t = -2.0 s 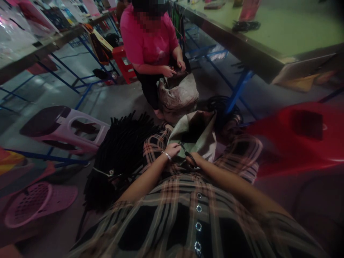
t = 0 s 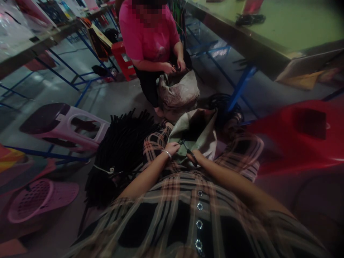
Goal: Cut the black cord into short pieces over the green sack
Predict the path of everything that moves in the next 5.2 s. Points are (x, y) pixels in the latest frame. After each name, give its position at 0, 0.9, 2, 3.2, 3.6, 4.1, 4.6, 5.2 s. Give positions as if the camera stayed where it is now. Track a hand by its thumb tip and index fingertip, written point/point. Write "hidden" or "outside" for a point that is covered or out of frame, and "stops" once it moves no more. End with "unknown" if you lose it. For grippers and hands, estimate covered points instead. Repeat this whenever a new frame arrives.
black-handled scissors: (189, 152) hidden (190, 154) (217, 132) (227, 127) (214, 128) (217, 131) (214, 130)
long black cord: (181, 143) (181, 144) (182, 145) (169, 139) (134, 138) (62, 92) (136, 126) (173, 136)
left hand: (181, 146)/(180, 148) (182, 146)/(181, 149) (181, 147)/(181, 150) (132, 157)/(134, 154) (26, 161)/(21, 158) unknown

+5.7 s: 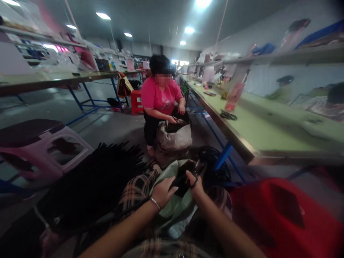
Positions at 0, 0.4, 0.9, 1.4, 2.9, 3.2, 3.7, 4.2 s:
black-handled scissors: (196, 176) (186, 168) (190, 160) (197, 160) (195, 171) (188, 176) (186, 179) (185, 183)
long black cord: (180, 180) (177, 171) (179, 156) (187, 159) (182, 164) (180, 164) (182, 166) (181, 173)
left hand: (176, 187)/(175, 178) (177, 173)/(176, 171) (174, 155)/(173, 156) (185, 158)/(185, 162) (181, 163)/(179, 167) (179, 163)/(179, 166) (181, 168)/(182, 169) (181, 173)/(181, 174)
right hand: (187, 171)/(189, 178) (178, 166)/(180, 171) (185, 159)/(185, 163) (191, 159)/(191, 162) (187, 169)/(187, 175) (182, 173)/(181, 180) (180, 178)/(181, 183) (181, 185)/(180, 190)

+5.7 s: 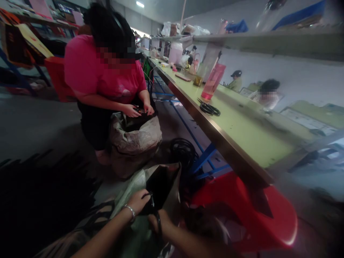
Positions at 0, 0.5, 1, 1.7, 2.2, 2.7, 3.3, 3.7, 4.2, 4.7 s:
black-handled scissors: (155, 213) (159, 206) (158, 205) (159, 207) hidden hidden (157, 206) stops
long black cord: (150, 196) (153, 186) (153, 191) (153, 192) (152, 194) (151, 193) stops
left hand: (150, 196)/(150, 198) (152, 189)/(153, 187) (154, 194)/(155, 192) (151, 193)/(153, 194) (149, 195)/(151, 196) (149, 194)/(150, 196) (152, 193)/(152, 192) (152, 195)/(153, 196) (151, 193)/(150, 195) (150, 193)/(150, 196)
right hand: (150, 220)/(149, 224) (152, 209)/(151, 212) (150, 212)/(153, 212) (154, 210)/(156, 221) unknown

